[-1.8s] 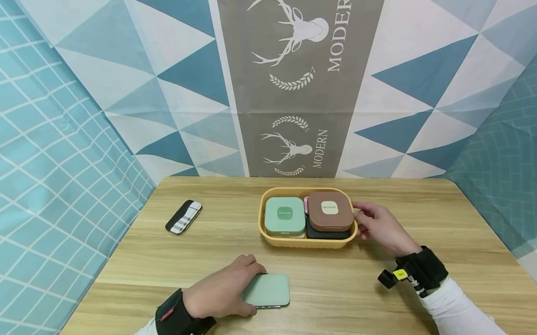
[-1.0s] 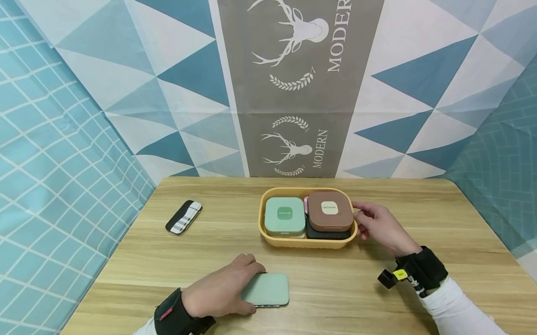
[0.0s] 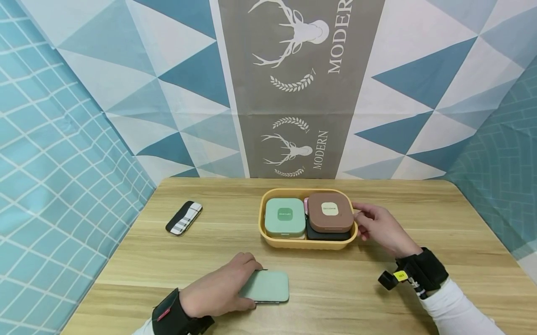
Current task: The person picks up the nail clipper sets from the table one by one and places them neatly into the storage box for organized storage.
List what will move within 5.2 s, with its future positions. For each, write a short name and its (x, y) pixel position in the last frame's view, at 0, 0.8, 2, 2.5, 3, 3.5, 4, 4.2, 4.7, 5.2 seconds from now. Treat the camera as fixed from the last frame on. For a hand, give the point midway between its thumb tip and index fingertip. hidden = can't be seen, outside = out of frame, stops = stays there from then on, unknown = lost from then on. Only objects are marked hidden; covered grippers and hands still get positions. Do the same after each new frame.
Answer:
mint green rectangular nail clipper case: (264, 287) (263, 281) (255, 262) (252, 253) (252, 243) (254, 234) (257, 224) (258, 220) (263, 212) (266, 206)
left hand: (255, 293) (252, 287) (243, 267) (240, 258) (240, 249) (242, 238) (245, 227) (246, 224) (251, 216) (257, 209)

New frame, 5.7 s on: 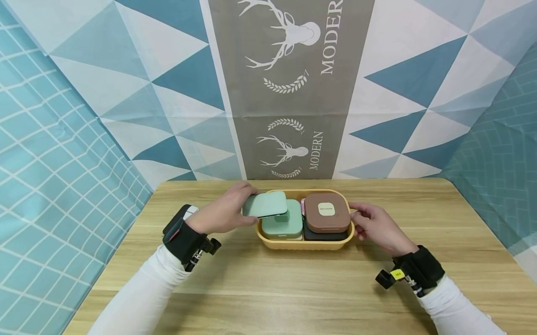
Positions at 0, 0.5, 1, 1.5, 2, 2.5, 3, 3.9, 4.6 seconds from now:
mint green rectangular nail clipper case: (265, 205) (267, 202) (270, 199) (274, 198) (278, 199) (280, 199) (282, 199) stops
left hand: (254, 208) (257, 205) (260, 202) (264, 201) (267, 202) (269, 202) (272, 203) stops

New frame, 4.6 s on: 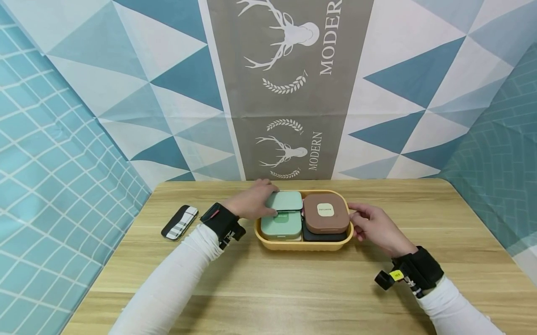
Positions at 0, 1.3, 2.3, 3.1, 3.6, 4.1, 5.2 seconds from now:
left hand: (273, 204) (274, 203) (273, 203) (270, 196) (263, 194) (251, 192) (210, 193)

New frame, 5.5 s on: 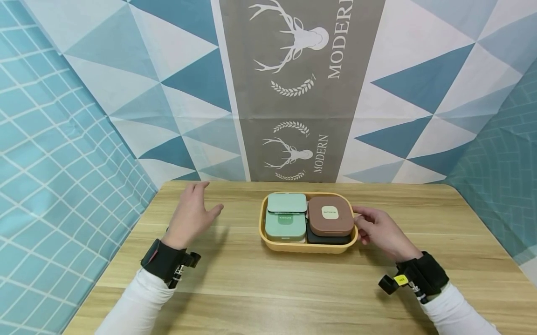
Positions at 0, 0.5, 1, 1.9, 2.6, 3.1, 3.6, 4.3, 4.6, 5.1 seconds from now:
left hand: (207, 195) (192, 200) (185, 205) (180, 215) (178, 219) stops

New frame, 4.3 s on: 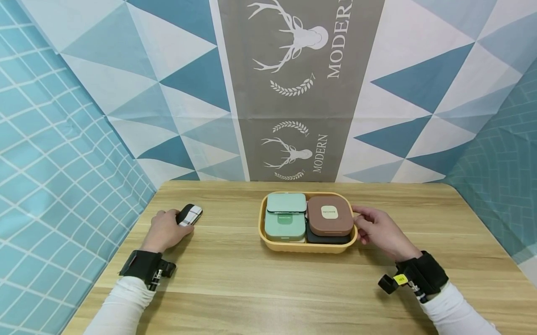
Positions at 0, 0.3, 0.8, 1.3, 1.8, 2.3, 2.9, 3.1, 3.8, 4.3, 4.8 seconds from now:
black and white plaid nail clipper case: (187, 218) (186, 218) (186, 215) (186, 213) (190, 209) (192, 206) (197, 205) (199, 205) (206, 205) (213, 206) (221, 207)
left hand: (177, 222) (177, 222) (176, 220) (178, 216) (180, 212) (184, 210) (189, 208) (190, 208) (198, 209) (205, 209) (213, 210)

